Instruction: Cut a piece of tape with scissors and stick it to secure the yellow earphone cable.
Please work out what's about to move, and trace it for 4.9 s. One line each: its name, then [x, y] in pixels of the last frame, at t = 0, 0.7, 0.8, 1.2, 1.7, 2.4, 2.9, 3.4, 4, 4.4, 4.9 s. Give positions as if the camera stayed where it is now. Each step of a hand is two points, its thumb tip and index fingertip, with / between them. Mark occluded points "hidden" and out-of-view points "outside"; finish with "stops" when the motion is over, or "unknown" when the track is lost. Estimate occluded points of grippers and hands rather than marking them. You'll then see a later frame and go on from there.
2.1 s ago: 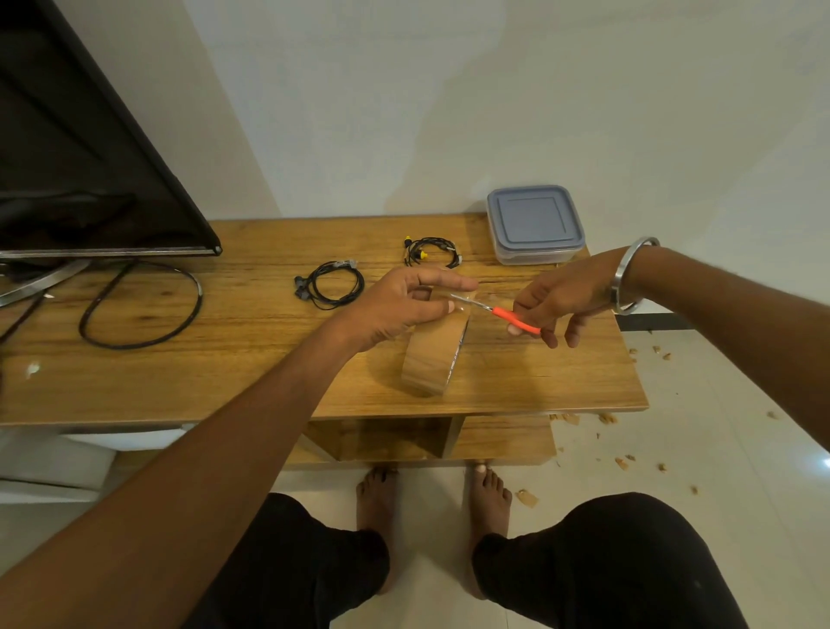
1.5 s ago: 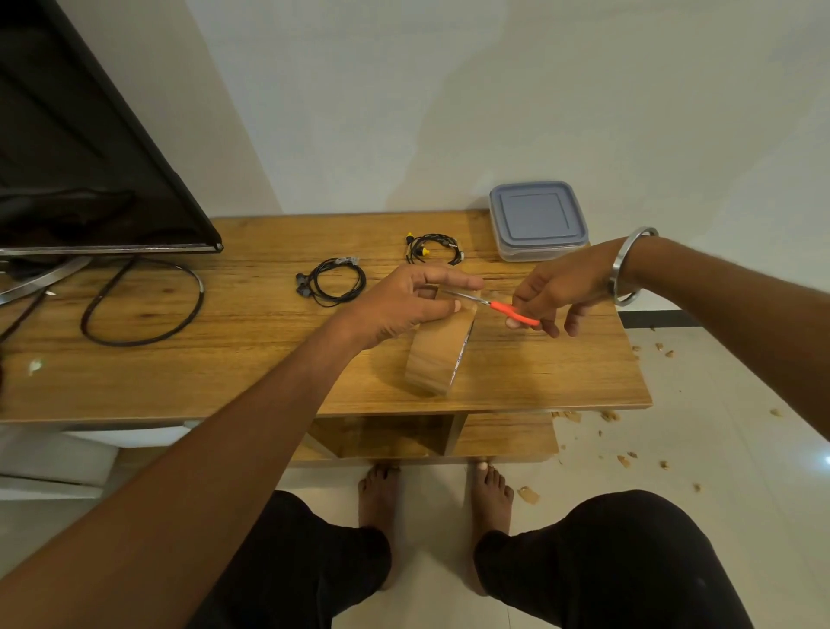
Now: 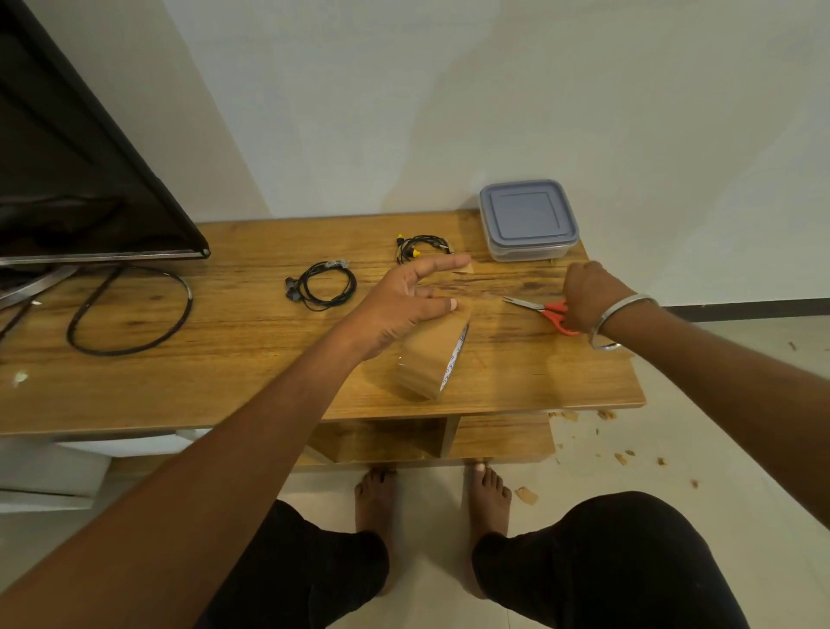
orange-handled scissors: [545, 310] hidden hidden hidden hidden hidden [569, 298] stops
brown tape roll: [434, 353] [475, 331] [487, 331] [506, 336] [536, 324] stops
coiled black earphones: [324, 285] [324, 285] [324, 285] [324, 285] [324, 285] [324, 285] [324, 285] [324, 285] [331, 283] [333, 283] [345, 296]
small piece of brown tape: [463, 267] [459, 248] [461, 248] [464, 256] [452, 263] [436, 284] [399, 287] [387, 288] [396, 317] [397, 321] [384, 315]
left hand: [458, 305]/[470, 259] [464, 292]/[458, 241] [470, 293]/[463, 242] [481, 301]/[463, 254] [473, 313]/[452, 266] [442, 325]/[430, 253] [411, 329]/[394, 250] [366, 325]/[366, 255] [336, 303]/[332, 289] [324, 292]/[326, 287] [335, 277]/[336, 279]
right hand: [552, 315]/[572, 296] [487, 307]/[493, 309] [495, 304]/[501, 308] [512, 312]/[521, 320] [547, 306]/[563, 313] [490, 264]/[488, 260] [409, 278]/[415, 282] [401, 279]/[398, 280] [410, 308]/[408, 309] [411, 315]/[408, 315] [394, 303]/[396, 301]

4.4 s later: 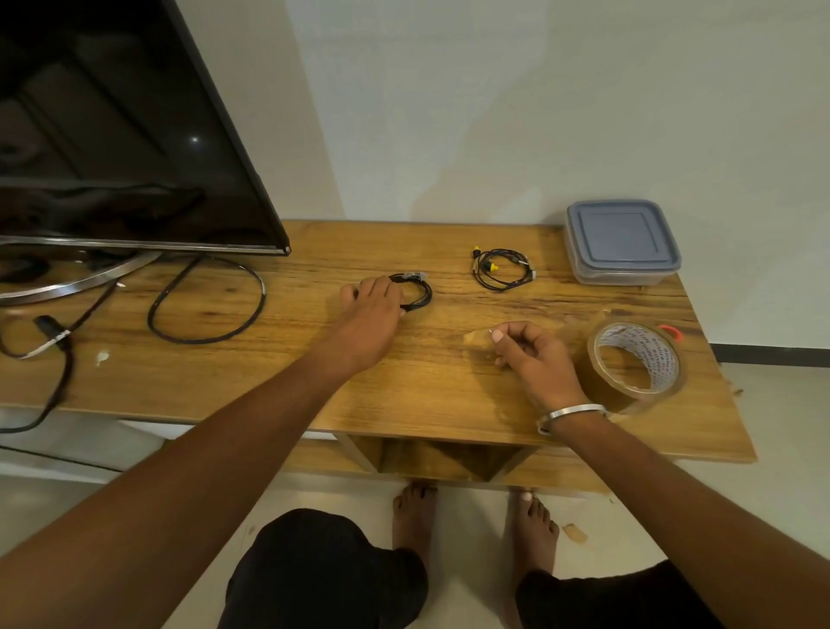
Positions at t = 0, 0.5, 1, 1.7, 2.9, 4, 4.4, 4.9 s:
coiled black earphones: [407, 292] [427, 308] [445, 322] [451, 330] [457, 352] stops
small piece of brown tape: [479, 338] [471, 333] [476, 312] [472, 304] [480, 309] [468, 322] stops
left hand: [400, 300]/[401, 296] [421, 287]/[421, 290] [456, 292]/[458, 286] [433, 301]/[437, 293] [457, 320]/[472, 320] [454, 313]/[460, 321] [454, 315]/[462, 321] [455, 318]/[470, 322]
right hand: [495, 334]/[491, 333] [483, 321]/[485, 319] [489, 301]/[489, 298] [481, 307]/[491, 291] [479, 328]/[481, 300] [473, 311]/[477, 305] [473, 316]/[471, 305] [468, 318]/[495, 281]

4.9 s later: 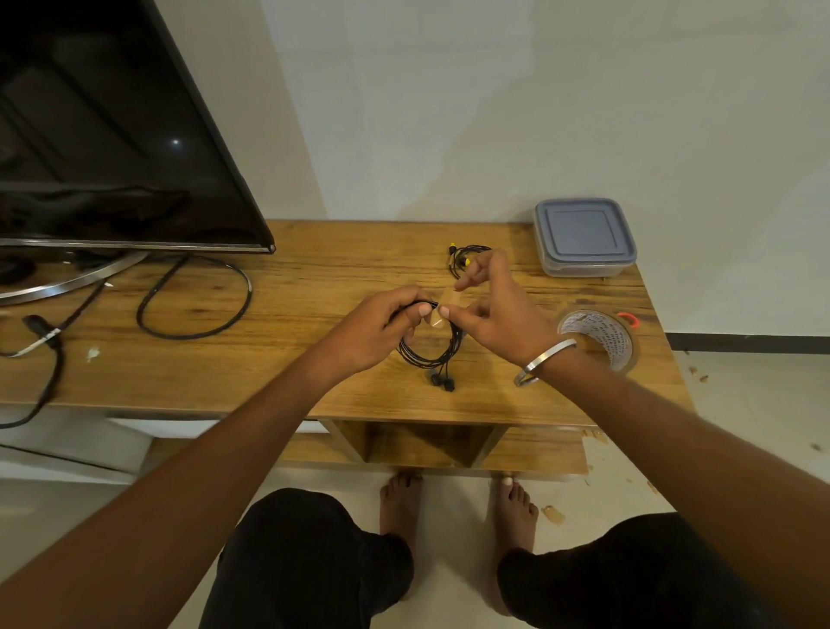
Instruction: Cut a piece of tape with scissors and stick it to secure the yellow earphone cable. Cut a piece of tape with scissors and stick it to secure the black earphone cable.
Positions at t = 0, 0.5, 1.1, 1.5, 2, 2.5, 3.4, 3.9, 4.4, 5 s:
coiled black earphones: [429, 337] [429, 337] [430, 339] [430, 340] [428, 339] [413, 334] [381, 305] stops
small piece of brown tape: [438, 314] [436, 314] [442, 317] [444, 315] [442, 305] [421, 301] [372, 285] [367, 285] [371, 284] [376, 282]
left hand: [428, 307]/[442, 310] [427, 305]/[443, 311] [428, 310]/[430, 326] [429, 310]/[431, 328] [430, 305]/[432, 327] [409, 296]/[415, 316] [359, 283]/[346, 276] [357, 293]/[350, 280] [374, 286]/[376, 274] [519, 303]/[530, 296]
right hand: [440, 307]/[464, 273] [440, 311]/[441, 307] [433, 323]/[441, 320] [437, 324]/[443, 314] [444, 307]/[441, 305] [426, 309]/[423, 286] [411, 298]/[418, 287] [403, 307]/[403, 291] [440, 300]/[431, 289] [567, 284]/[585, 307]

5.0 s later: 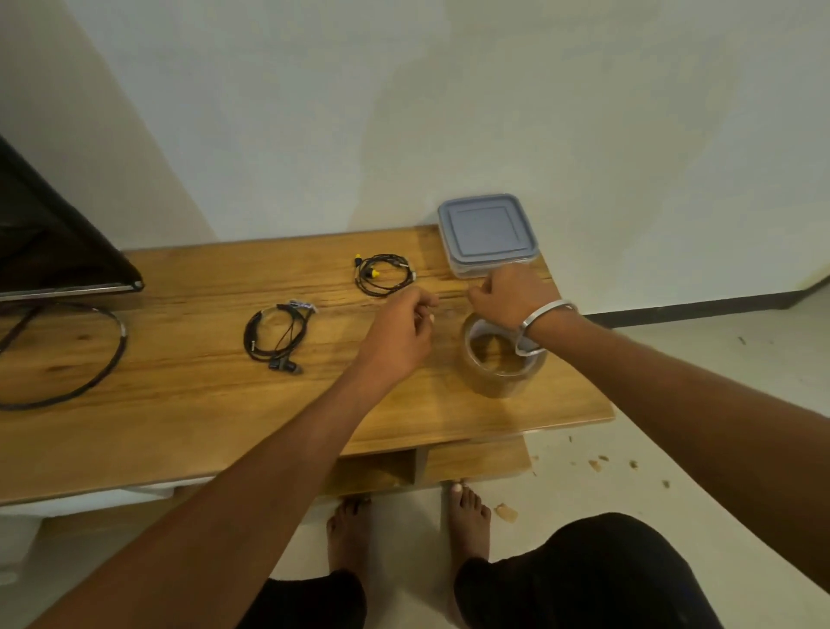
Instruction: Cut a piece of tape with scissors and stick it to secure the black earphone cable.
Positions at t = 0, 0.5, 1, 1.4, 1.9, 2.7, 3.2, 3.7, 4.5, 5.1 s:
orange-handled scissors: [522, 322] [522, 322] [522, 322] [522, 322] [522, 322] [522, 322] [522, 322] [520, 325] [524, 324] [544, 319]
brown tape roll: [501, 354] [498, 357] [505, 364] [467, 346] [473, 356] [471, 356] [471, 354] [471, 354] [471, 353] [471, 347]
left hand: [426, 313]/[436, 304] [413, 326]/[427, 315] [417, 336]/[426, 319] [458, 332]/[451, 273] [477, 332]/[478, 301] [470, 321]/[488, 304] [473, 315]/[488, 303] [470, 317]/[484, 296] [469, 317]/[481, 290] [468, 312]/[479, 284]
right hand: [471, 287]/[490, 309] [457, 314]/[469, 313] [464, 311]/[468, 308] [448, 289]/[457, 293] [460, 296]/[460, 304] [460, 286]/[461, 289] [471, 285]/[469, 280] [521, 324]/[538, 329] [526, 319]/[548, 323] [537, 350]/[551, 355]

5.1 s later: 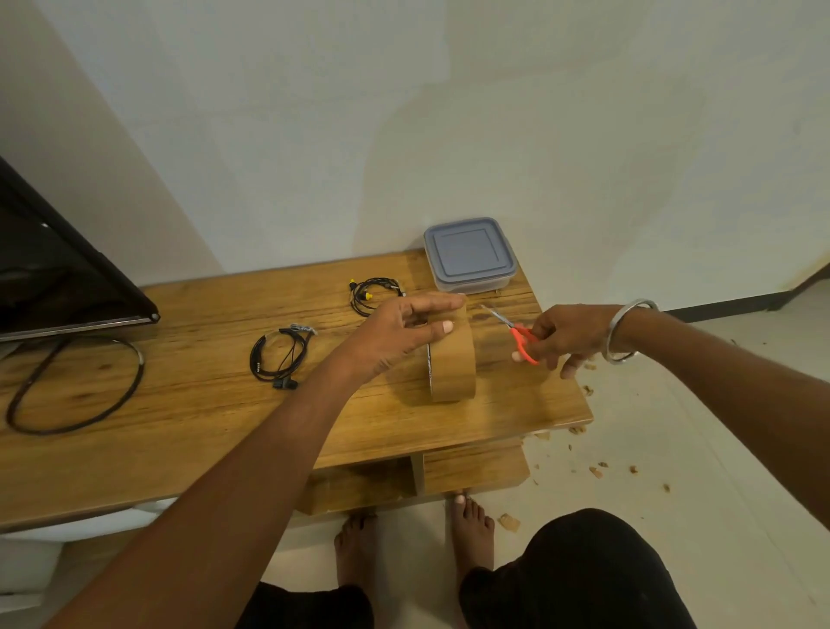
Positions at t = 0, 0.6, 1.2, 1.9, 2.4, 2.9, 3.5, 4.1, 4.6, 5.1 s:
orange-handled scissors: [516, 331] [500, 327] [500, 317] [483, 318] [499, 318] [515, 347] hidden hidden hidden [529, 335]
brown tape roll: [451, 359] [449, 364] [450, 364] [450, 365] [451, 361] [450, 364] [437, 362] [465, 368] [478, 367] [480, 372]
small piece of brown tape: hidden hidden hidden [457, 293] [449, 285] [444, 283] [434, 284] [419, 289] [403, 303] [398, 301]
left hand: [448, 328]/[458, 302] [448, 329]/[462, 304] [450, 330]/[465, 306] [450, 329]/[464, 299] [451, 331]/[461, 290] [453, 334]/[458, 286] [439, 324]/[440, 285] [435, 328]/[417, 289] [414, 337]/[404, 297] [396, 343]/[377, 288]
right hand: [514, 359]/[529, 364] [510, 348]/[520, 341] [514, 330]/[522, 322] [500, 334]/[502, 320] [511, 334]/[514, 323] [529, 353]/[536, 331] [452, 333]/[443, 325] [462, 337]/[470, 339] [480, 342]/[495, 344] [409, 297]/[412, 291]

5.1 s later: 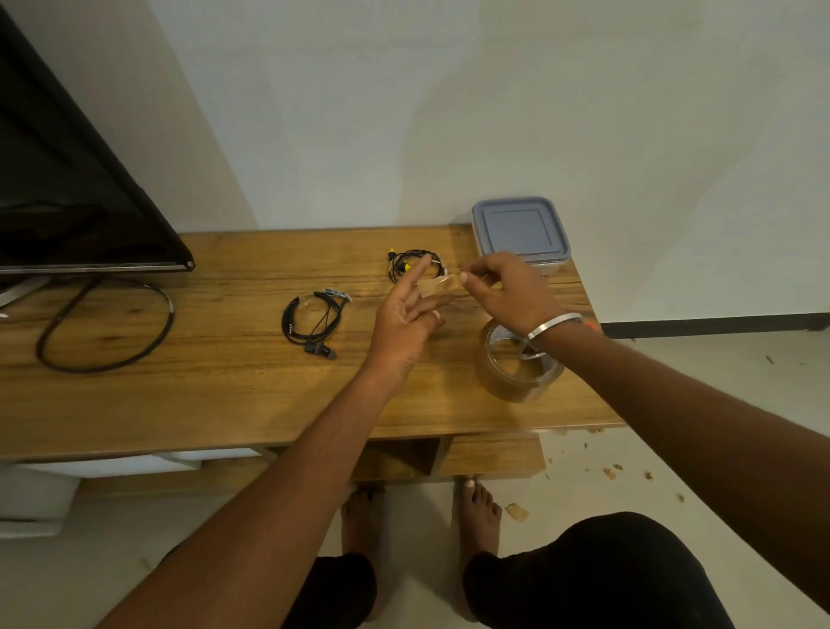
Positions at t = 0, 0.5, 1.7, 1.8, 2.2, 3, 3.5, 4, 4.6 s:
coiled earphones with yellow tips: [415, 266] [415, 266] [422, 268] [422, 267] [423, 273] [418, 267] [419, 257] [431, 290] [426, 292]
small piece of brown tape: [446, 275] [417, 288] [481, 272] [480, 271] [471, 274] [471, 273] [469, 271] [448, 256] [421, 301]
left hand: [440, 319]/[425, 259] [422, 321]/[412, 259] [417, 280]/[413, 269] [414, 277]/[415, 271] [422, 285]/[422, 278] [414, 275]/[411, 281] [413, 254]/[420, 271] [416, 266]/[442, 279] [405, 260]/[443, 277]
right hand: [460, 273]/[461, 267] [432, 280]/[437, 275] [497, 272]/[506, 264] [496, 270]/[505, 262] [486, 274]/[498, 260] [488, 273]/[494, 262] [486, 272]/[489, 258] [463, 264]/[461, 263] [435, 290]/[435, 289]

